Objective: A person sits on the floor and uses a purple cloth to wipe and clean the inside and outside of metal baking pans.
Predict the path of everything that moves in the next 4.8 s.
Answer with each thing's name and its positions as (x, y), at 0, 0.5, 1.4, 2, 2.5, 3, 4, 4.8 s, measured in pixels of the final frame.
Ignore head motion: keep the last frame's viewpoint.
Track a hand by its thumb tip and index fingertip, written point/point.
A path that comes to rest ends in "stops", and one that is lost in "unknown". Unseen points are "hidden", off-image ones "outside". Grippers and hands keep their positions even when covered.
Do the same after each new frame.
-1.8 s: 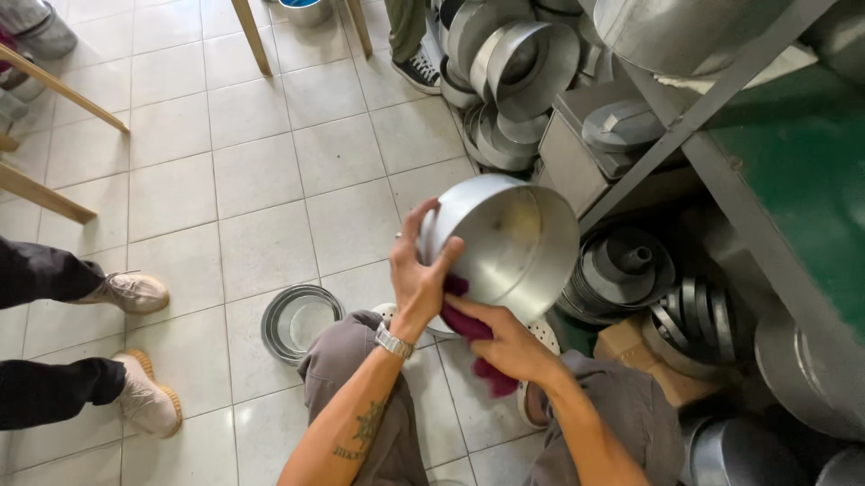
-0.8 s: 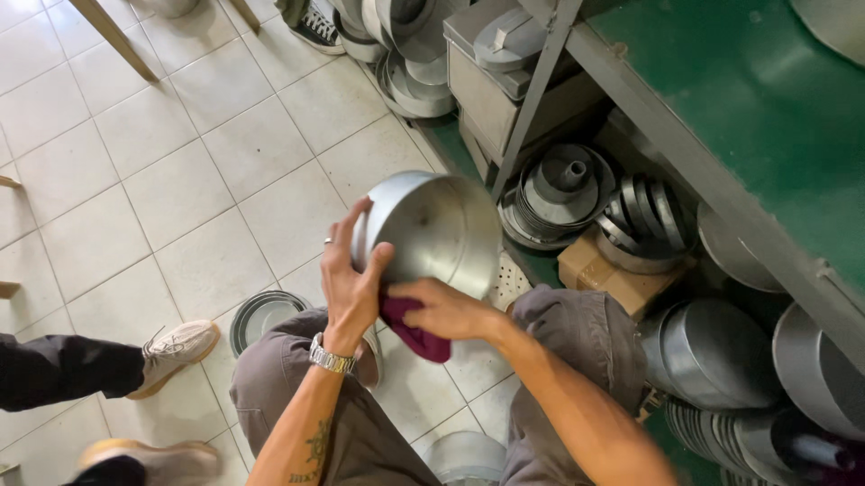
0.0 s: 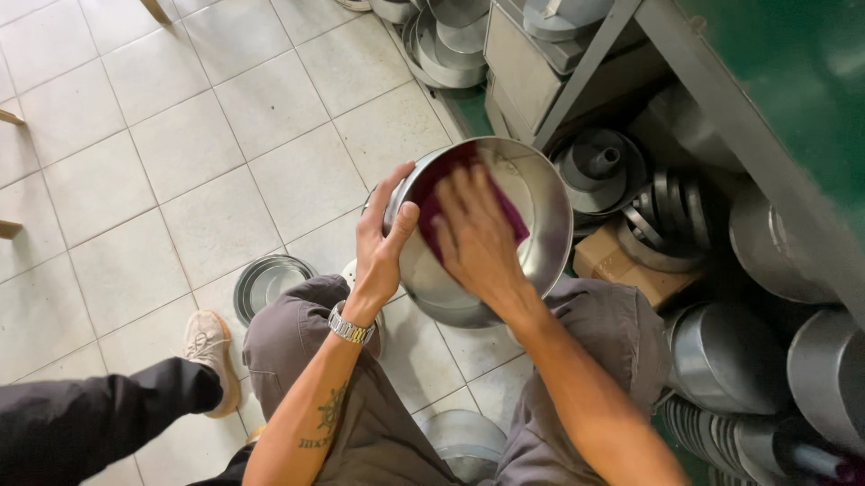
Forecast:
round metal baking pan: (478, 232) (433, 225) (436, 201) (422, 194) (403, 186) (426, 188) (409, 184) (386, 175)
purple cloth: (468, 211) (441, 274) (402, 276) (397, 273) (431, 260) (423, 275) (415, 275) (452, 212)
left hand: (415, 200)/(411, 156) (424, 223)/(380, 167) (397, 199)/(377, 153) (389, 184)/(365, 147) (350, 164)/(339, 135) (384, 179)/(370, 141) (368, 184)/(339, 143) (317, 175)/(300, 144)
right hand: (439, 219)/(441, 184) (451, 280)/(452, 273) (400, 292)/(419, 282) (371, 306)/(391, 286) (446, 285)/(438, 280) (426, 285)/(428, 282) (432, 300)/(426, 284) (487, 222)/(474, 196)

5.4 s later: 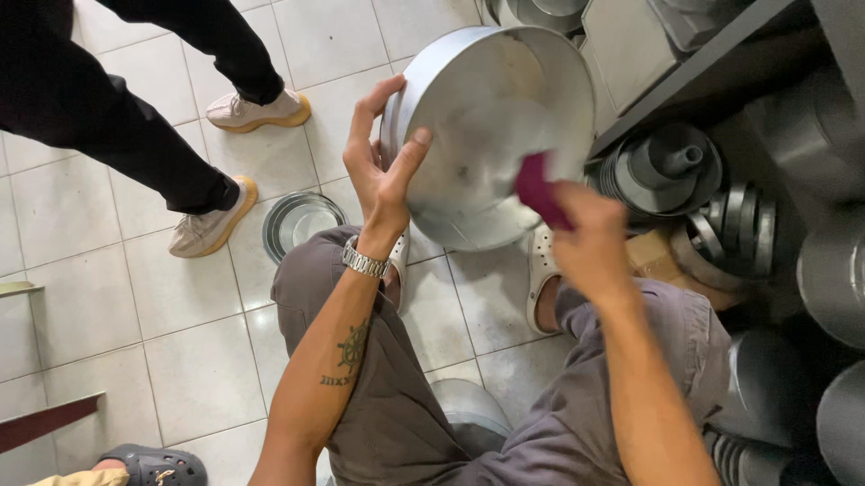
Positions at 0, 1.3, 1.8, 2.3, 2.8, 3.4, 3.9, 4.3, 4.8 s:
round metal baking pan: (489, 138) (529, 162) (496, 144) (481, 146) (536, 161) (541, 170) (539, 161) (541, 166) (552, 161)
purple cloth: (541, 192) (550, 205) (495, 202) (509, 225) (520, 234) (547, 219) (502, 230) (523, 217) (549, 204)
left hand: (423, 135)/(404, 85) (516, 200)/(508, 129) (468, 150)/(435, 100) (468, 166)/(437, 108) (495, 228)/(519, 143) (494, 236)/(516, 134) (482, 222)/(510, 117) (480, 218)/(511, 122) (486, 210)/(508, 117)
right hand: (566, 226)/(535, 189) (610, 156)/(599, 134) (492, 205)/(496, 175) (491, 218)/(499, 194) (500, 187)/(507, 176) (606, 142)/(603, 154) (521, 180)/(515, 171) (577, 152)/(542, 148) (620, 157)/(599, 141)

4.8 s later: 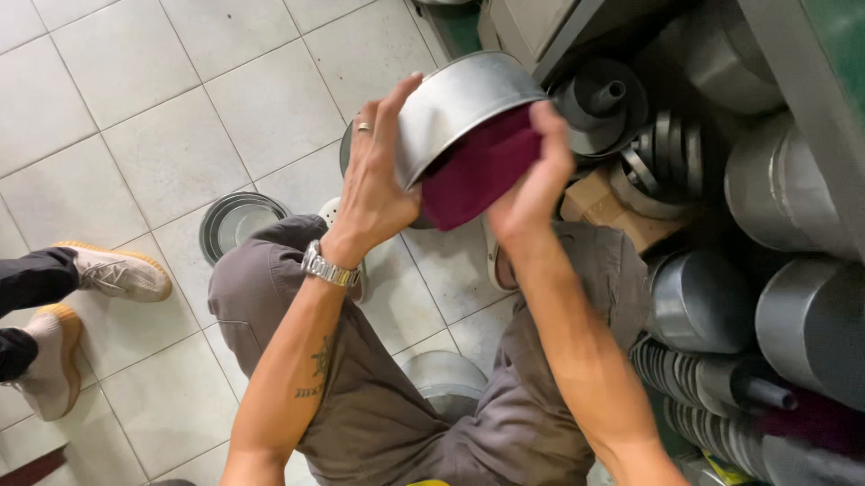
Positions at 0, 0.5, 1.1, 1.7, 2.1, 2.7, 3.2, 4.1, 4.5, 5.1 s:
round metal baking pan: (470, 121) (478, 119) (495, 115) (486, 113) (487, 114) (490, 110) (479, 111) (481, 127) (487, 128) (490, 131)
purple cloth: (478, 167) (453, 176) (465, 168) (500, 156) (491, 163) (473, 164) (490, 160) (489, 177) (492, 171) (466, 168)
left hand: (414, 184)/(413, 80) (405, 179)/(424, 81) (430, 174)/(443, 78) (433, 176)/(431, 90) (425, 184)/(442, 86) (423, 175)/(443, 74) (414, 185)/(433, 84) (420, 189)/(445, 97) (417, 192)/(445, 96) (436, 182)/(451, 96)
right hand: (539, 106)/(518, 91) (475, 135)/(484, 135) (501, 126)/(475, 109) (589, 90)/(534, 71) (522, 124)/(530, 115) (467, 133)/(495, 127) (556, 84)/(551, 90) (555, 88)/(544, 99) (569, 84)/(550, 87) (450, 148)/(452, 140)

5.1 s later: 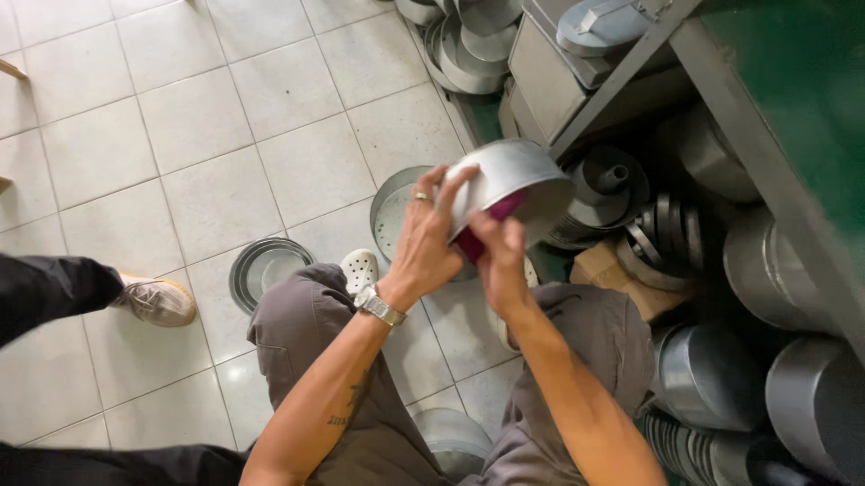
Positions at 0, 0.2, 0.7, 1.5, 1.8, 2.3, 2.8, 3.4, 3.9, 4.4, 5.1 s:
round metal baking pan: (506, 197) (497, 192) (506, 191) (502, 187) (499, 190) (503, 195) (510, 202) (455, 217) (482, 206) (488, 236) (476, 248)
purple cloth: (484, 227) (504, 223) (508, 221) (502, 220) (513, 210) (505, 225) (496, 215) (512, 200) (456, 197) (473, 213) (463, 247)
left hand: (457, 237)/(475, 167) (452, 241)/(466, 166) (460, 248)/(473, 172) (458, 244)/(475, 172) (451, 244)/(472, 169) (466, 246)/(475, 167) (459, 248)/(475, 165) (420, 190)/(402, 146) (407, 170)/(406, 156) (449, 196)/(440, 166) (450, 205)/(440, 175)
right hand: (471, 209)/(473, 203) (570, 166)/(551, 154) (537, 181)/(534, 179) (527, 189)/(516, 187) (568, 167)/(556, 172) (521, 184)/(522, 189) (467, 223)/(473, 223) (545, 181)/(538, 178) (443, 237)/(425, 216) (447, 235)/(450, 194) (450, 238)/(451, 204)

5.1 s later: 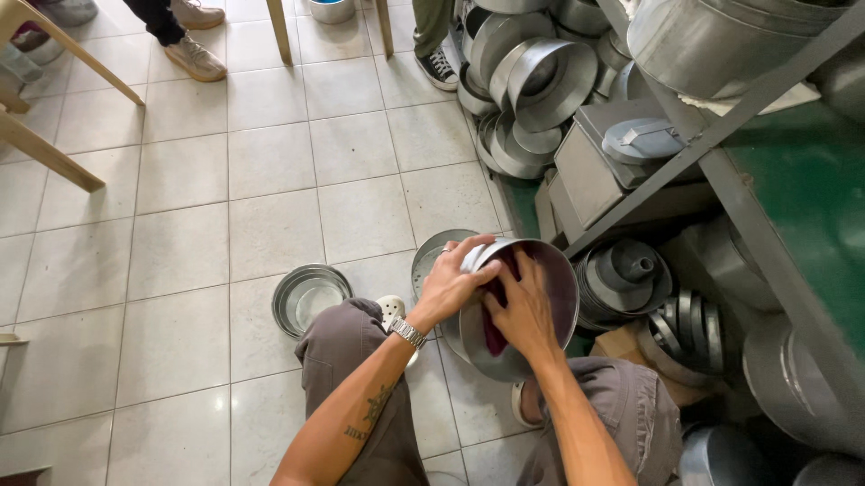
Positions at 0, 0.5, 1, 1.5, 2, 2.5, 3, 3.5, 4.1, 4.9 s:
round metal baking pan: (516, 305) (513, 282) (507, 275) (506, 276) (502, 276) (515, 255) (494, 252) (498, 265) (508, 241) (518, 241)
purple cloth: (500, 305) (519, 304) (504, 292) (491, 332) (540, 276) (491, 324) (583, 287) (552, 279) (468, 310) (471, 327)
left hand: (500, 264)/(493, 238) (504, 252)/(490, 225) (503, 245)/(487, 216) (494, 243)/(480, 220) (493, 241)/(479, 215) (510, 253)/(491, 215) (482, 235)/(458, 199) (495, 243)/(474, 209) (486, 232)/(468, 195) (491, 232)/(472, 196)
right hand: (489, 295)/(494, 265) (527, 267)/(521, 247) (503, 289)/(498, 275) (464, 335)/(477, 284) (547, 292)/(524, 270) (491, 305)/(484, 271) (584, 276)/(573, 262) (559, 287)/(562, 268) (494, 326)/(453, 307) (476, 313)/(455, 289)

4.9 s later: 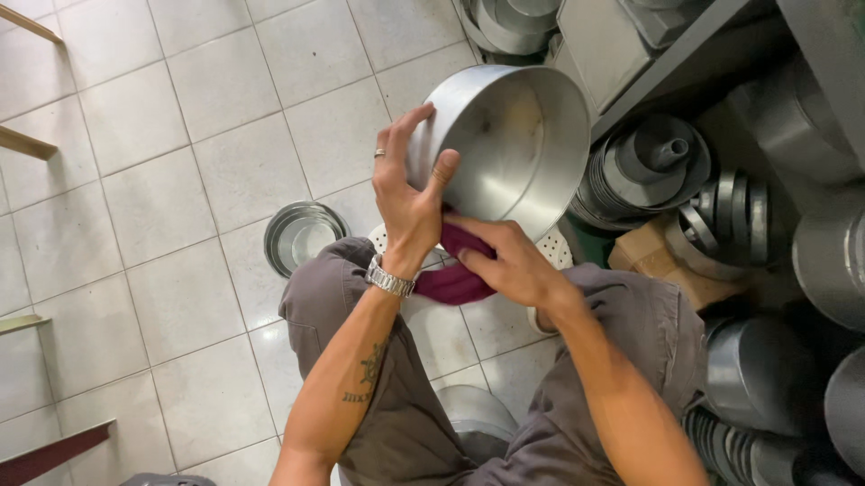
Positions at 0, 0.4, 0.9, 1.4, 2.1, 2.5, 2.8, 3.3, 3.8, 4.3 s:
round metal baking pan: (497, 157) (497, 154) (507, 158) (482, 155) (479, 162) (485, 166) (483, 164) (485, 165) (487, 165) (490, 172)
purple cloth: (457, 267) (444, 278) (494, 209) (485, 235) (528, 188) (517, 187) (522, 183) (533, 173) (497, 183) (483, 266)
left hand: (458, 151)/(430, 103) (454, 146)/(426, 101) (459, 145)/(432, 103) (438, 140)/(411, 104) (436, 146)/(415, 110) (444, 150)/(424, 113) (444, 148)/(424, 111) (444, 146)/(422, 111) (447, 149)/(424, 112) (467, 160)/(435, 114)
right hand: (461, 251)/(433, 224) (450, 238)/(428, 232) (539, 171)/(518, 180) (511, 182)/(484, 175) (512, 198)/(541, 219) (502, 201)/(541, 225) (507, 197)/(555, 228) (527, 192)/(539, 202) (546, 230)/(506, 173) (480, 265)/(449, 246)

